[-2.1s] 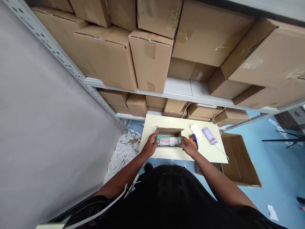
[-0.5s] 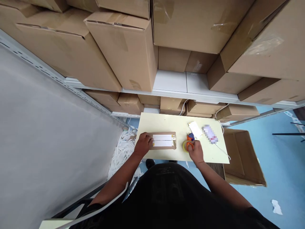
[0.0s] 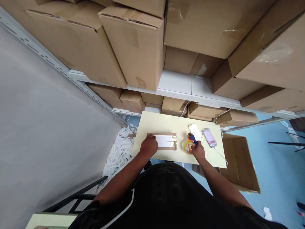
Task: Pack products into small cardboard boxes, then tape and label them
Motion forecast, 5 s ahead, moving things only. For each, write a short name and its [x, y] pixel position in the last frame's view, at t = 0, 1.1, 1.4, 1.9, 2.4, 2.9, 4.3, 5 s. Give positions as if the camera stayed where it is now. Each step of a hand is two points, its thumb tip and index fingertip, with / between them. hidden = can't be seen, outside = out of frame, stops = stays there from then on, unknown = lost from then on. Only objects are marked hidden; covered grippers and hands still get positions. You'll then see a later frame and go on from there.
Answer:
blue and orange tape dispenser: [190, 144] [159, 143] [159, 141] [158, 138] [193, 140] [188, 146] [184, 146] [191, 160]
left hand: [156, 140]/[157, 141] [144, 142]/[146, 145] [144, 141]/[143, 134] [156, 145]/[153, 134] [157, 146]/[154, 134] [153, 147]/[150, 133] [145, 143]/[146, 143] [188, 151]/[186, 155]
right hand: [194, 146]/[195, 143] [171, 146]/[164, 136] [169, 144]/[163, 135] [166, 142]/[162, 131] [199, 143]/[194, 134] [190, 146]/[189, 141] [188, 147]/[191, 144] [196, 163]/[194, 153]

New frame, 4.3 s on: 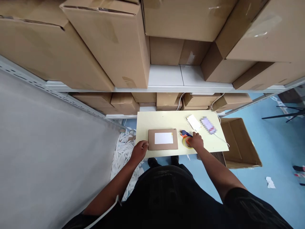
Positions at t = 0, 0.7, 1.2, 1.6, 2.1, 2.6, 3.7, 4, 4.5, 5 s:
small brown cardboard box: [163, 139] [163, 139] [164, 139] [160, 138] [159, 137] [160, 135] [162, 136] [166, 135] [163, 132] [164, 131]
blue and orange tape dispenser: [186, 138] [194, 150] [189, 161] [175, 163] [176, 149] [177, 142] [179, 147] [173, 156] [175, 135] [175, 150]
left hand: [147, 143]/[148, 143] [191, 142]/[189, 146] [183, 136]/[182, 135] [177, 139]/[178, 137] [154, 157]/[150, 141] [156, 154]/[159, 137] [169, 147]/[166, 133] [177, 142]/[169, 131] [163, 146]/[164, 138] [169, 151]/[168, 139]
right hand: [190, 139]/[192, 135] [201, 152]/[197, 143] [197, 165]/[195, 156] [183, 167]/[180, 159] [181, 153]/[180, 149] [179, 145]/[180, 141] [184, 153]/[182, 148] [177, 162]/[176, 156] [180, 140]/[179, 134] [177, 156]/[177, 151]

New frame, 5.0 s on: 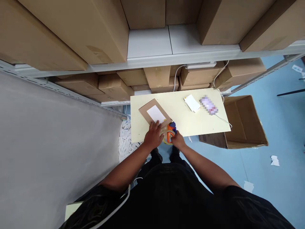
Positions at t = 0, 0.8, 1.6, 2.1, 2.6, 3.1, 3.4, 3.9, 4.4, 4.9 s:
small brown cardboard box: [155, 114] hidden [154, 119] [155, 121] [154, 121] [155, 120] [156, 120] [159, 118] [160, 120] [157, 119]
blue and orange tape dispenser: [170, 133] [174, 131] [186, 136] [184, 88] [166, 41] stops
right hand: [173, 138]/[173, 134] [178, 128]/[174, 126] [190, 139]/[187, 135] [188, 93]/[187, 86] [167, 46]/[175, 43] [176, 98]/[176, 100] [170, 126]/[170, 125] [174, 116]/[173, 118] [179, 118]/[176, 120] [200, 126]/[197, 126]

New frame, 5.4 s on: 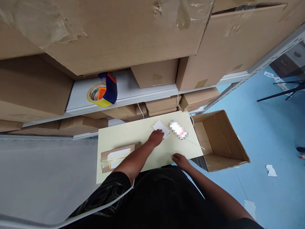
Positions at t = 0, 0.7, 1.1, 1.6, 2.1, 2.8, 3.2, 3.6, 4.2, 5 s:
stack of white labels: [161, 129] [162, 132] [155, 128] [157, 130] [162, 133] stops
white adhesive label: hidden [160, 129] [152, 125] [141, 125] [132, 142] [85, 184] [78, 193] [82, 187] [91, 186] [87, 179]
left hand: [162, 139]/[162, 137] [156, 126]/[155, 126] [148, 125]/[148, 127] [135, 125]/[135, 125] [121, 145]/[126, 148] [66, 208]/[77, 202] [60, 217]/[65, 216] [72, 204]/[73, 205] [75, 196]/[74, 200] [63, 187]/[81, 187]
right hand: [173, 158]/[172, 158] [168, 142]/[166, 140] [159, 133]/[160, 124] [159, 133]/[160, 125] [133, 144]/[133, 141] [77, 198]/[88, 188] [73, 205]/[85, 195] [87, 192]/[102, 177] [98, 176]/[99, 180] [98, 185]/[106, 179]

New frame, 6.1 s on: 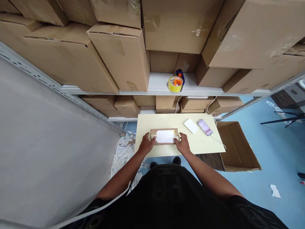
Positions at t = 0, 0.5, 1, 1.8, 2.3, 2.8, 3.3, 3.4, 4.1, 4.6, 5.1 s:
small brown cardboard box: [164, 136] [175, 120] [234, 116] [271, 144] [252, 140] hidden hidden hidden hidden hidden hidden
white adhesive label: [165, 136] [176, 120] [237, 116] [276, 144] hidden hidden hidden hidden hidden hidden hidden
left hand: [155, 137]/[151, 134] [163, 119]/[164, 118] [227, 109]/[222, 109] [273, 129]/[264, 126] [247, 122]/[240, 123] [190, 132]/[189, 133] [134, 179]/[137, 175] [128, 191]/[131, 186] outside outside outside
right hand: [175, 138]/[177, 134] [192, 125]/[190, 122] unknown

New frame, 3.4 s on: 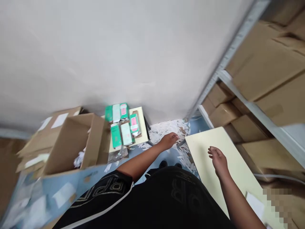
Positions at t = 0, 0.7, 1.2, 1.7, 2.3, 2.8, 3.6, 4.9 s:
green and pink product box: [116, 136] [116, 136] [113, 135] [104, 135] [139, 145] [201, 155] [234, 168] [245, 172]
left hand: [178, 137]/[178, 138] [120, 147]/[115, 141] [122, 144]/[114, 138] [111, 143]/[104, 137] [133, 147]/[140, 135] [198, 167]/[200, 141] [239, 173]/[231, 164] [233, 166]/[238, 171]
right hand: [211, 149]/[209, 148] [151, 143]/[151, 142] [140, 150]/[142, 150] [137, 149]/[140, 150] [155, 126]/[155, 127] [208, 156]/[202, 153] [231, 170]/[224, 170] [240, 171]/[245, 174]

